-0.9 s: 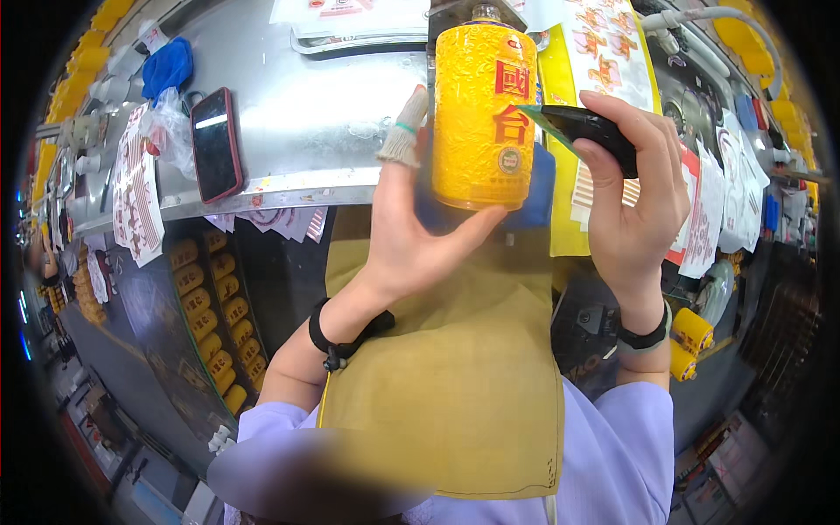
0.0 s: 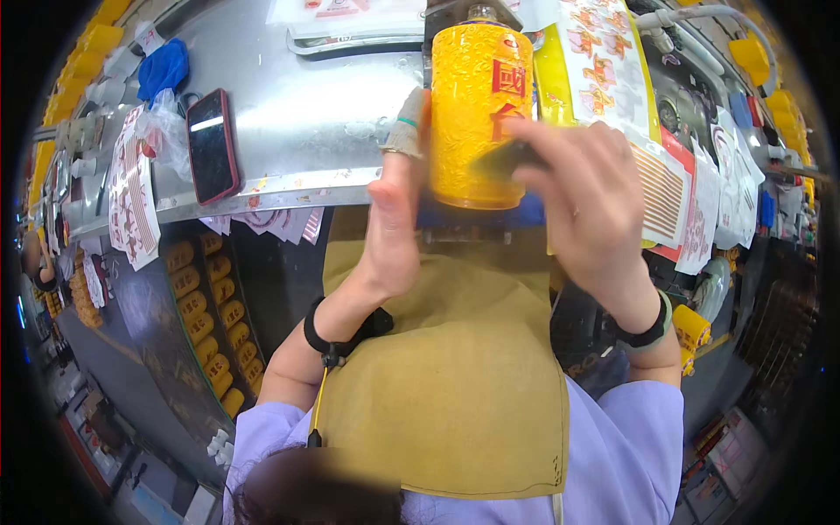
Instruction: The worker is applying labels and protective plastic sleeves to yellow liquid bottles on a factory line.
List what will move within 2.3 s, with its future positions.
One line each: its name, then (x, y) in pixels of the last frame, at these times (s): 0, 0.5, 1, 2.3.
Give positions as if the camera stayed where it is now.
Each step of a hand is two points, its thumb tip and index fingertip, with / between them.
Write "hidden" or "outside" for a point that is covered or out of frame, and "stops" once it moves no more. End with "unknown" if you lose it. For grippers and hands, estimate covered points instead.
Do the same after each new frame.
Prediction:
black scraper with green blade: (508, 159) (600, 121) (622, 157) (614, 151)
left hand: (354, 187)/(415, 85) (43, 233)/(105, 56) (137, 133)/(197, 20) unknown
right hand: (524, 170)/(517, 133) (603, 146)/(625, 111) (612, 174)/(643, 140) (608, 163)/(635, 135)

